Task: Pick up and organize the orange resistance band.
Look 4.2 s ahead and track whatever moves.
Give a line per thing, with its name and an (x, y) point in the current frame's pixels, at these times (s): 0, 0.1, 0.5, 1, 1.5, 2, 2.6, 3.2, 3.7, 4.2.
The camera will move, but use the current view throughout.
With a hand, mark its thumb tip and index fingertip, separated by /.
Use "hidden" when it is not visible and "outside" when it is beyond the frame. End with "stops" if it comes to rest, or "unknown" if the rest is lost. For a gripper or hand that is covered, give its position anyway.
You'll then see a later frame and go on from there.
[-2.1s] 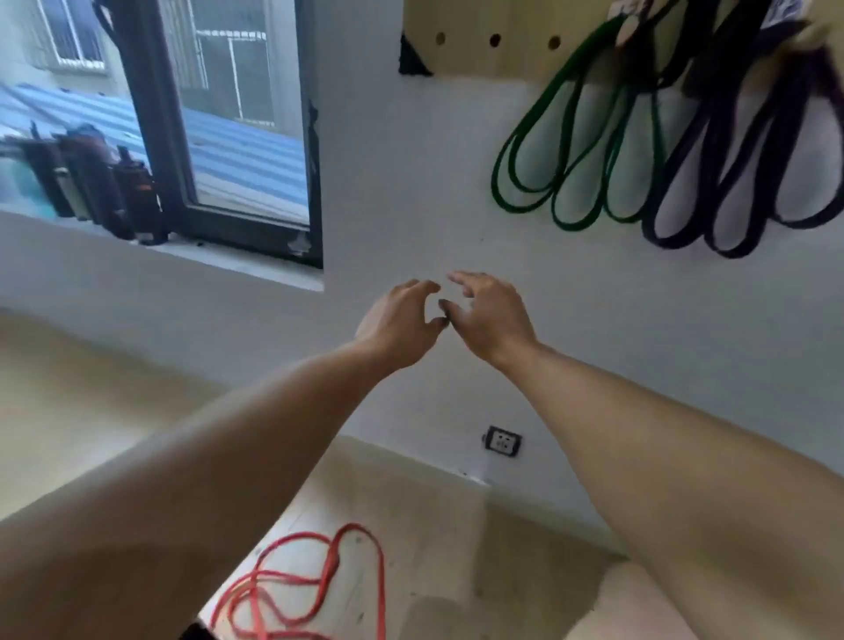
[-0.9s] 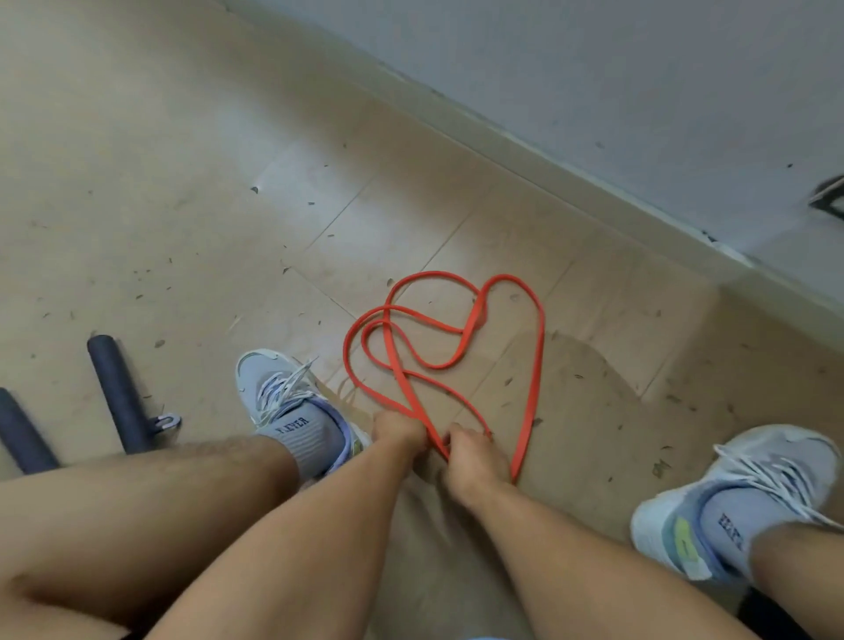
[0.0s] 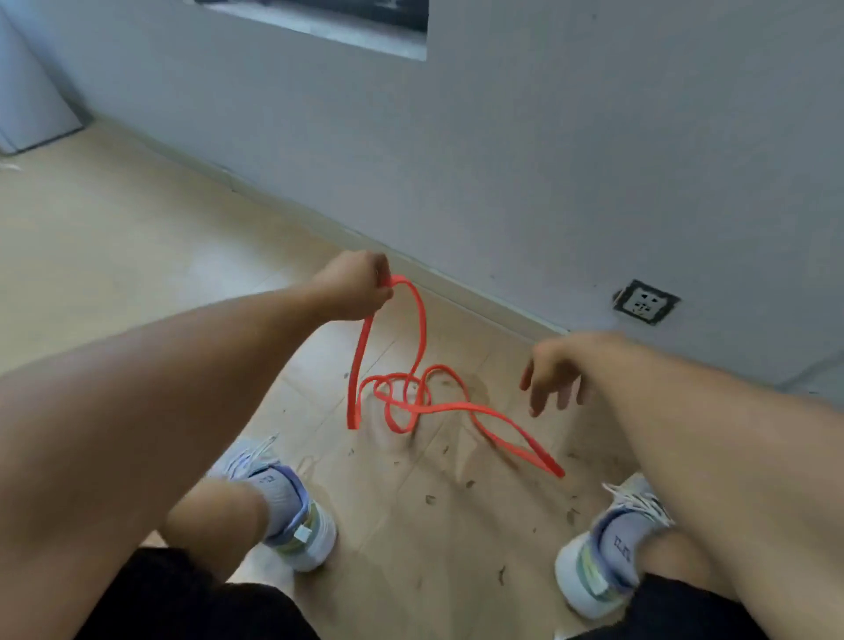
orange resistance band: (415, 389) (433, 384) (469, 341) (492, 313) (462, 346) (477, 341) (467, 332) (456, 342) stops
left hand: (391, 289)/(386, 285) (416, 268)/(413, 262) (480, 242)/(475, 232) (348, 142)/(345, 142) (409, 304)/(407, 252) (455, 313)/(447, 306) (423, 284)/(416, 282) (449, 294)/(440, 296) (447, 306)/(443, 300) (447, 324)/(443, 310)
right hand: (535, 412)/(531, 394) (538, 355)/(531, 321) (463, 309)/(457, 284) (494, 349)/(504, 342) (457, 303)/(451, 296) (451, 314)/(452, 306) (473, 303)/(470, 291) (451, 304)/(449, 289) (449, 290)/(454, 283) (448, 320)/(449, 286)

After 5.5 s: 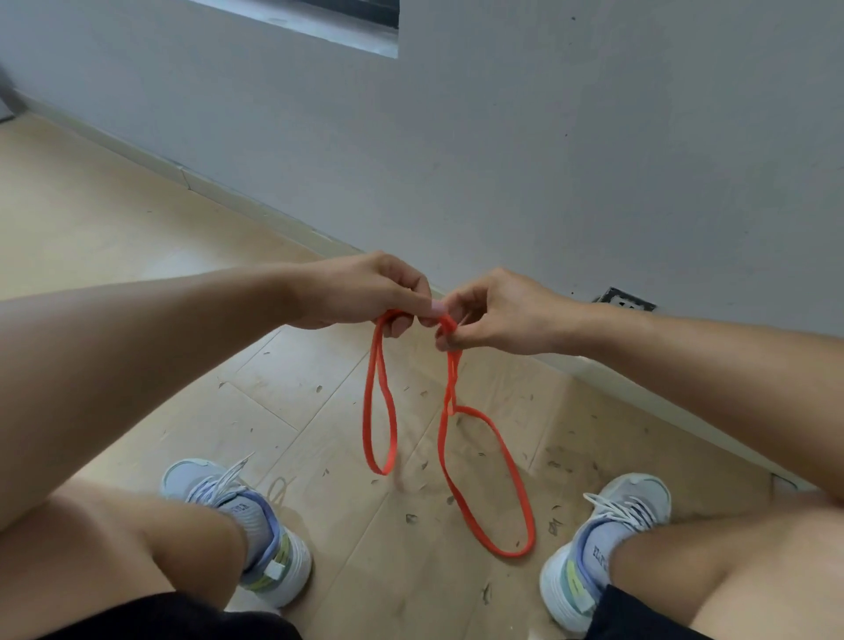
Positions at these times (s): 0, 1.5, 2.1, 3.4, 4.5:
orange resistance band: (451, 363) (445, 277) (451, 244) (466, 280) (470, 264)
left hand: (446, 309)/(421, 329) (449, 307)/(420, 318) (451, 297)/(460, 299) (449, 219)/(447, 247) (479, 164)/(473, 136)
right hand: (435, 343)/(428, 330) (464, 267)/(455, 260) (469, 209)/(467, 198) (470, 321)/(468, 304) (430, 285)/(431, 282)

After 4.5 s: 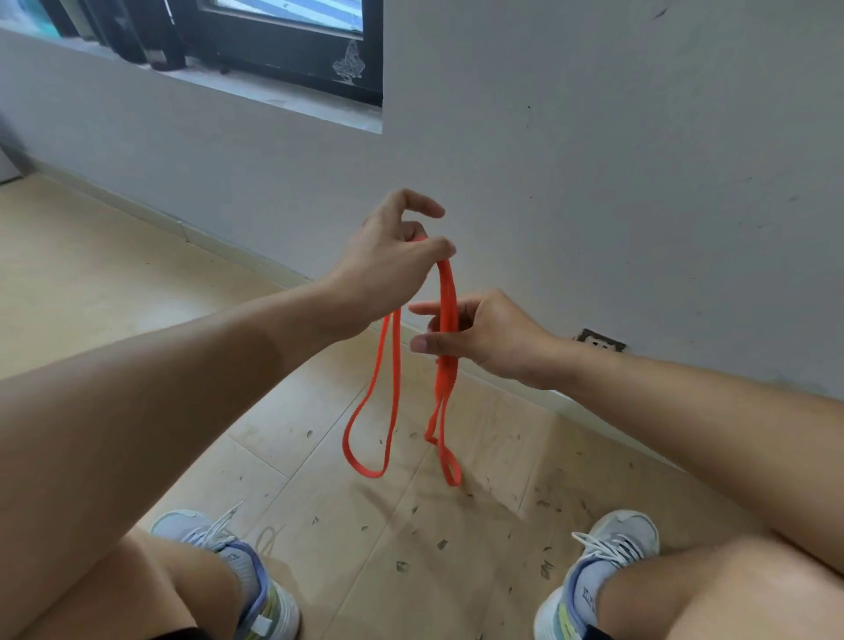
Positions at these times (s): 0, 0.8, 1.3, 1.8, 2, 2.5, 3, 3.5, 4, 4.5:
orange resistance band: (446, 317) (453, 334) (453, 377) (429, 388) (421, 384) (415, 338) (364, 340) (350, 330) (360, 338) (424, 359)
left hand: (448, 234)/(443, 210) (374, 230)/(383, 217) (436, 329)/(403, 344) (429, 345)/(401, 379) (421, 342)/(394, 371) (408, 268)/(401, 301) (320, 270)/(315, 288) (288, 280)/(281, 297) (332, 282)/(328, 307) (420, 290)/(406, 322)
right hand: (411, 336)/(412, 332) (422, 309)/(426, 303) (415, 360)/(413, 362) (419, 392)/(413, 370) (420, 383)/(410, 375) (438, 389)/(434, 383) (517, 423)/(509, 414) (543, 407)/(534, 395) (585, 379)/(574, 388) (464, 396)/(457, 345)

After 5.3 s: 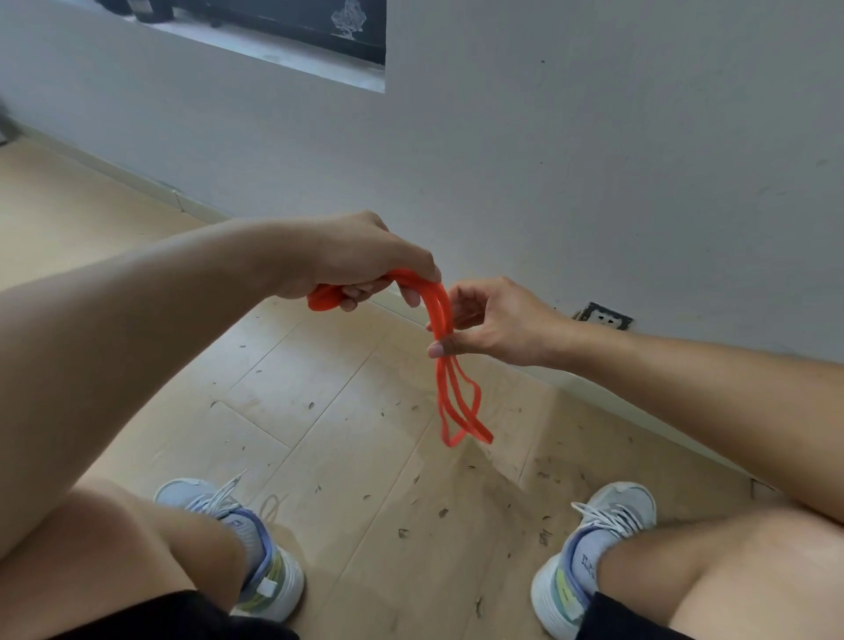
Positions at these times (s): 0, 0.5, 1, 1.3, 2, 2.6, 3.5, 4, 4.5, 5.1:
orange resistance band: (439, 317) (423, 336) (431, 329) (436, 322) (443, 309) (425, 305) (441, 267) (430, 284) (437, 305) (431, 304)
left hand: (437, 279)/(413, 308) (437, 284)/(405, 307) (431, 286)/(401, 310) (443, 269)/(411, 298) (446, 250)/(422, 281) (397, 316)/(386, 331) (436, 208)/(408, 246) (400, 256)/(408, 305) (461, 315)/(424, 325) (454, 304)/(423, 316)
right hand: (426, 348)/(433, 323) (418, 354)/(420, 329) (433, 349)/(426, 335) (435, 342)/(427, 323) (421, 333)/(422, 328) (446, 324)/(439, 302) (459, 337)/(451, 327) (460, 307)/(465, 282) (457, 341)/(455, 321) (446, 336)/(442, 326)

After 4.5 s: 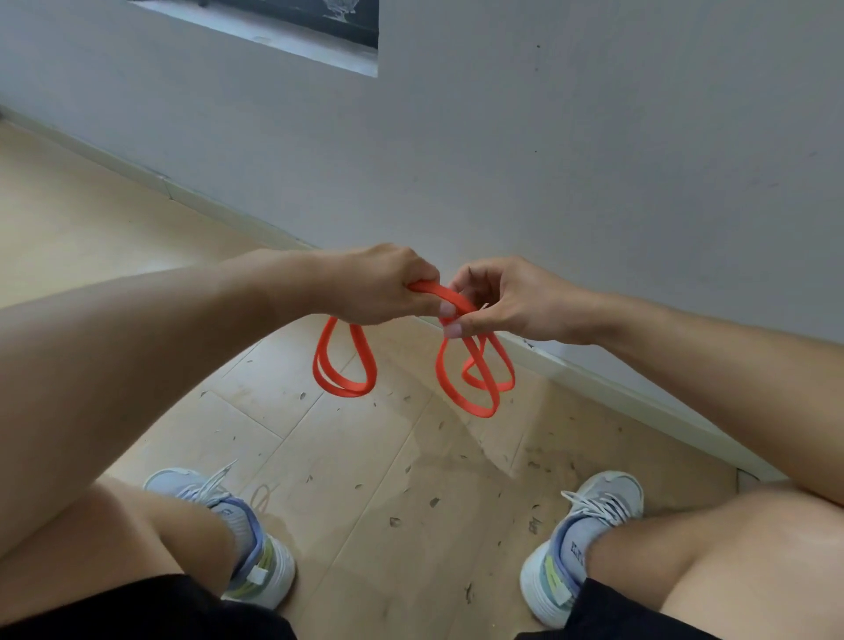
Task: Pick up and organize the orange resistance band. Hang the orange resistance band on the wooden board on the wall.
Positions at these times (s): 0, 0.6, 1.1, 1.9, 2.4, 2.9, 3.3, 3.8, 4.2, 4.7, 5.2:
orange resistance band: (429, 293) (423, 292) (448, 233) outside hidden hidden hidden hidden hidden hidden hidden
left hand: (453, 302)/(416, 312) (446, 292)/(414, 303) (431, 239)/(427, 229) outside unknown
right hand: (449, 329)/(447, 309) (438, 324)/(434, 314) (460, 249)/(468, 213) outside unknown

